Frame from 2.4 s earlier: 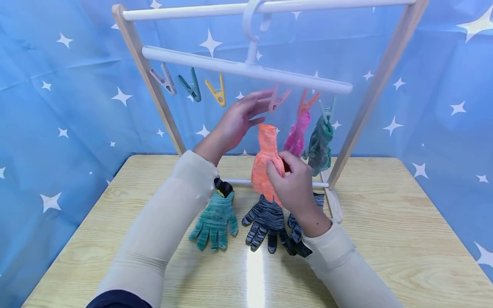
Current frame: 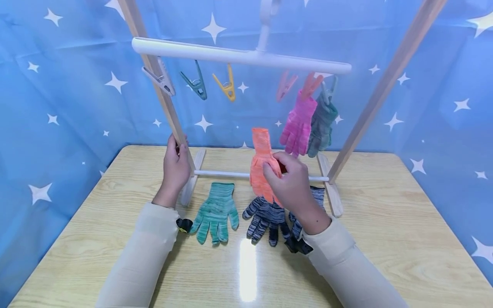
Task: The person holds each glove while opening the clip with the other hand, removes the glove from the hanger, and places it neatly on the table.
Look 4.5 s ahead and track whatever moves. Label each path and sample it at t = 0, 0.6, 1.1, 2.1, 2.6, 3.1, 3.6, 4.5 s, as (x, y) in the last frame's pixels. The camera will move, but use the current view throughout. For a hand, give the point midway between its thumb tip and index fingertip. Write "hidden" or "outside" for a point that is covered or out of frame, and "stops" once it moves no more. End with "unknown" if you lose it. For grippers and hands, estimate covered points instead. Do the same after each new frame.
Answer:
orange glove: (263, 166) (274, 180) (294, 193) (353, 217) (360, 214) (362, 215) stops
right hand: (274, 168) (284, 178) (309, 192) (365, 206) (371, 199) (369, 197) (369, 195) (372, 209)

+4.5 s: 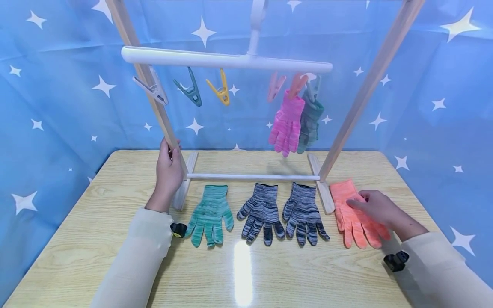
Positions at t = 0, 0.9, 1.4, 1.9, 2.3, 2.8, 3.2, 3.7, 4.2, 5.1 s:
right hand: (361, 205) (359, 207) (360, 207) (359, 206) (362, 203) (359, 195) (351, 193) (336, 184) (324, 170) (307, 134)

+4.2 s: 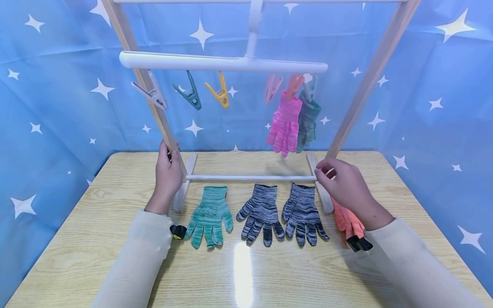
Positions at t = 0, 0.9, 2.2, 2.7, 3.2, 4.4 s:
pink glove: (286, 124) (286, 124) (284, 124) (283, 124) (285, 129) (291, 151)
right hand: (322, 170) (305, 135) (292, 122) (294, 124) (297, 131) (301, 149)

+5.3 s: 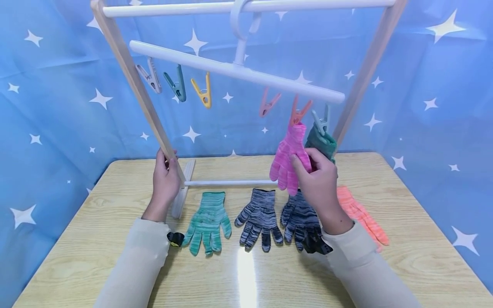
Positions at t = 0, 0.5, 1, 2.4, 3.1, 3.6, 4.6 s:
pink glove: (289, 158) (289, 159) (288, 159) (279, 163) stops
left hand: (176, 150) (181, 147) (246, 124) (300, 119) stops
right hand: (299, 156) (298, 156) (297, 157) (292, 163) (290, 164) stops

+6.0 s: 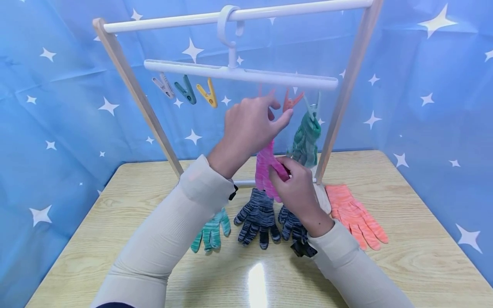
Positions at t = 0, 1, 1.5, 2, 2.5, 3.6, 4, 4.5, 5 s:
pink glove: (267, 169) (267, 167) (266, 168) (264, 167) (261, 170) (264, 177) (262, 178) (261, 180) (279, 184)
left hand: (292, 110) (205, 147) (175, 157) (157, 149) (167, 148) (173, 150) stops
right hand: (276, 166) (278, 168) (277, 167) (275, 169) (272, 171) (274, 164) (270, 161) (270, 163) (287, 169)

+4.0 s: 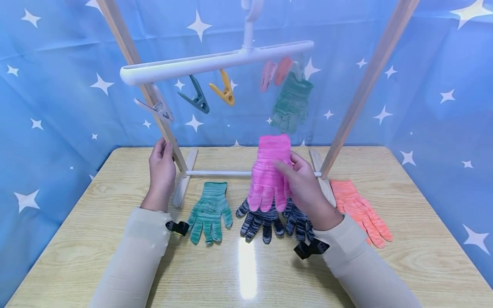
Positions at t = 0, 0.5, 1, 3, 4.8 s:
pink glove: (270, 173) (269, 175) (288, 180) (377, 185) (377, 174)
right hand: (280, 155) (280, 157) (298, 164) (383, 168) (389, 155)

